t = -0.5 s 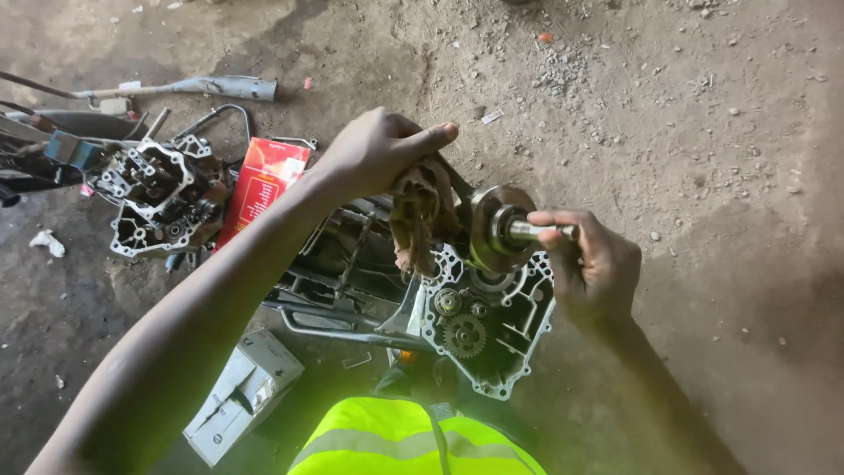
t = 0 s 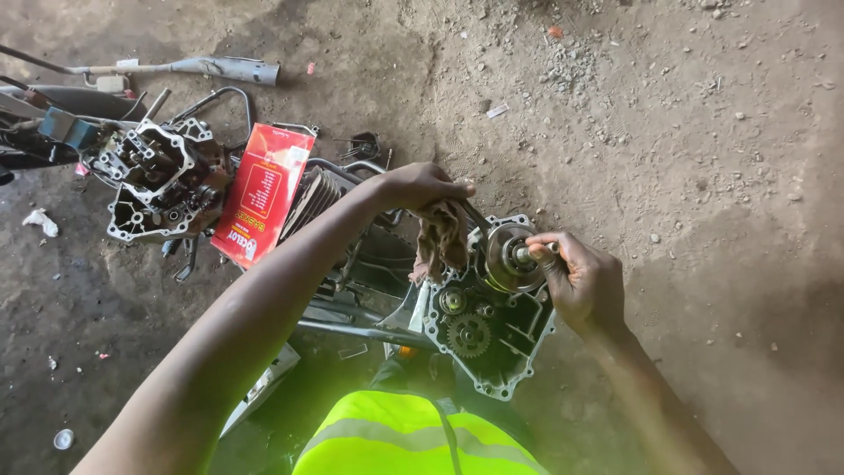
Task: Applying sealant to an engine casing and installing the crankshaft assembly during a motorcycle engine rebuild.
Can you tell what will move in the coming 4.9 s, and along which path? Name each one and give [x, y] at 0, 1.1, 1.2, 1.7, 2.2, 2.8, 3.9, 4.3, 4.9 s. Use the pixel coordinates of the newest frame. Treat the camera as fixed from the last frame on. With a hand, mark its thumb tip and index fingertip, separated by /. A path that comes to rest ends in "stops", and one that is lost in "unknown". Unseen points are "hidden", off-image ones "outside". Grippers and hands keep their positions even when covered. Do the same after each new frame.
steel crankshaft with connecting rod: [510, 253] [521, 249] [520, 252] [511, 260] [505, 264] [512, 263] [504, 178] [511, 229] [529, 230]
dirty pink rag: [439, 240] [441, 228] [441, 229] [438, 232] [436, 234] [439, 239] [438, 207] [430, 235] [425, 233]
left hand: [475, 195]/[456, 208] [474, 194]/[467, 201] [473, 195]/[466, 202] [468, 200]/[465, 207] [467, 201]/[465, 208] [465, 199]/[462, 212] [510, 118]/[458, 146] [503, 159]/[453, 180] [489, 174]/[457, 200]
right hand: [535, 250]/[534, 246] [546, 228]/[546, 233] [545, 229]/[544, 235] [530, 250]/[531, 251] [516, 259]/[518, 255] [531, 256]/[533, 255] [528, 208]/[475, 158] [498, 242]/[502, 215] [549, 231]/[561, 228]

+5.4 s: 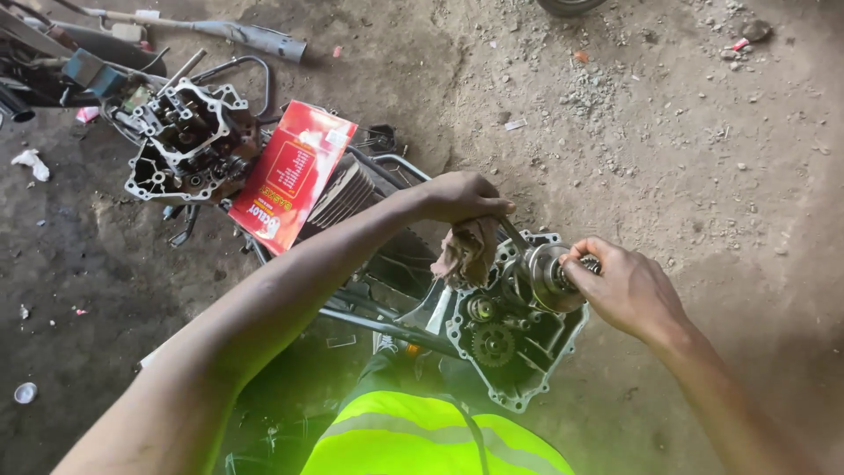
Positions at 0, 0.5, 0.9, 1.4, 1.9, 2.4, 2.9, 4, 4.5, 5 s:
steel crankshaft with connecting rod: [553, 276] [553, 276] [538, 281] [532, 283] stops
left hand: [508, 210]/[496, 221] [516, 211]/[504, 212] [507, 217]/[497, 217] [506, 218]/[496, 218] [511, 216]/[503, 216] [501, 218]/[491, 221] [503, 218]/[491, 222] [504, 231]/[491, 235] [510, 228]/[497, 230] [494, 235]/[490, 227]
right hand: [564, 268]/[570, 274] [572, 264]/[577, 270] [557, 272]/[567, 274] [543, 277]/[555, 283] [540, 293]/[558, 281] [537, 297]/[542, 277] [541, 297]/[544, 278] [546, 303]/[577, 270] stops

